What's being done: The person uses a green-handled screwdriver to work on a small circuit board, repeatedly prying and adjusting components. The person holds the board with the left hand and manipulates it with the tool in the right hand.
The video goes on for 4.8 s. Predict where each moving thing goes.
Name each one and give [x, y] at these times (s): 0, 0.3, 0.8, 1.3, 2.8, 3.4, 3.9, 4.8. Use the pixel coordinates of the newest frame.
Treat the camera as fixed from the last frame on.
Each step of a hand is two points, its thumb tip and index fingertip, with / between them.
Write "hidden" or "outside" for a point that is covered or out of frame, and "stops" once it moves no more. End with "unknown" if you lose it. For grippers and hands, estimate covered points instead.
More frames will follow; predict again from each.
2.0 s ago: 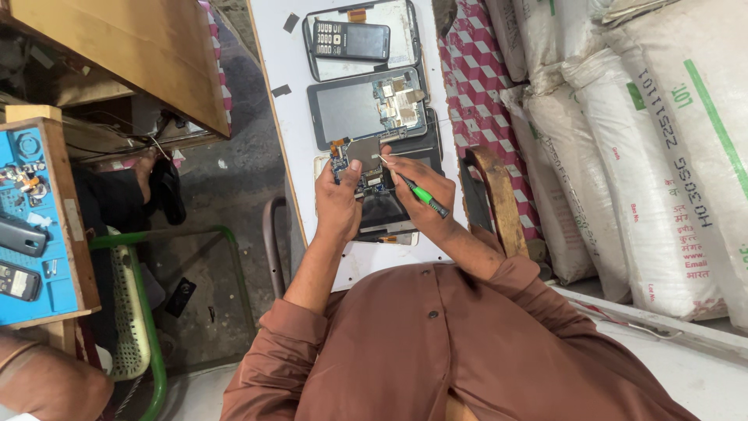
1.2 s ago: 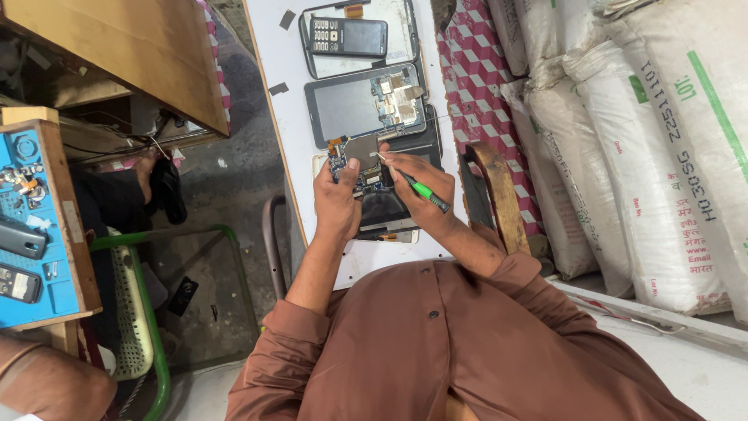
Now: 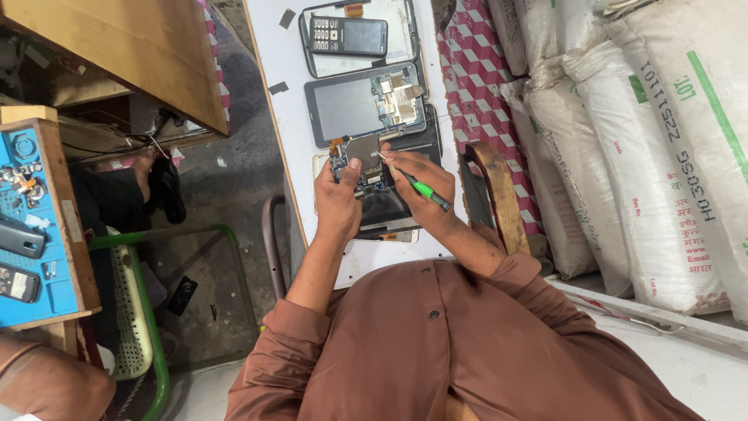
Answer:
small blue circuit board with metal shield: [359, 158] [360, 158] [358, 158] [359, 157] [359, 183] [372, 167] [374, 158] [372, 150]
green-handled screwdriver: [417, 186] [418, 185] [416, 187] [417, 187] [472, 171] [481, 178] [477, 179] [439, 195]
left hand: [353, 161]/[357, 153] [355, 160]/[359, 153] [355, 160]/[359, 154] [353, 158]/[358, 149] [348, 192]/[340, 163] [365, 163]/[349, 138] [364, 148]/[358, 133] [349, 151]/[374, 145]
right hand: [393, 173]/[389, 160] [394, 172]/[391, 160] [395, 174]/[391, 162] [395, 172]/[391, 161] [508, 159]/[435, 151] [474, 157]/[431, 162] [457, 154]/[430, 161] [419, 174]/[411, 162]

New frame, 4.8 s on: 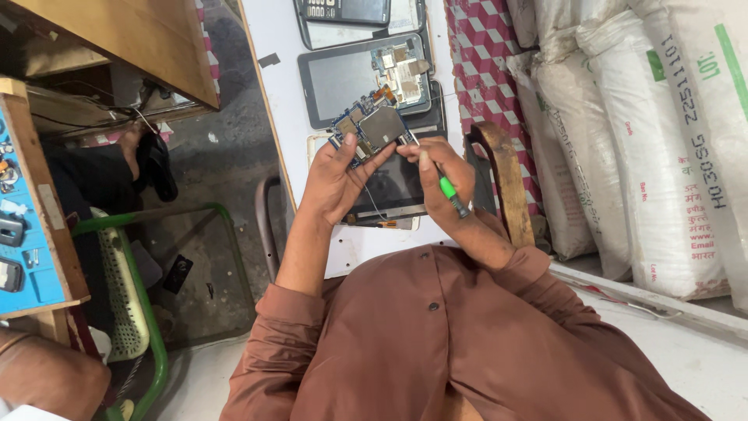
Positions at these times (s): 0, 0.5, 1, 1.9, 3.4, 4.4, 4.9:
green-handled screwdriver: [442, 179] [421, 175] [418, 185] [456, 173] [452, 168] [430, 171] [428, 172]
left hand: [347, 130]/[373, 123] [343, 134]/[368, 122] [341, 134]/[365, 121] [350, 129]/[373, 121] [360, 137]/[369, 126] stops
right hand: [421, 156]/[413, 143] [397, 164]/[392, 139] [401, 171]/[386, 151] [437, 153]/[427, 138] [439, 169]/[410, 161] [401, 163]/[401, 152] [399, 163]/[400, 154]

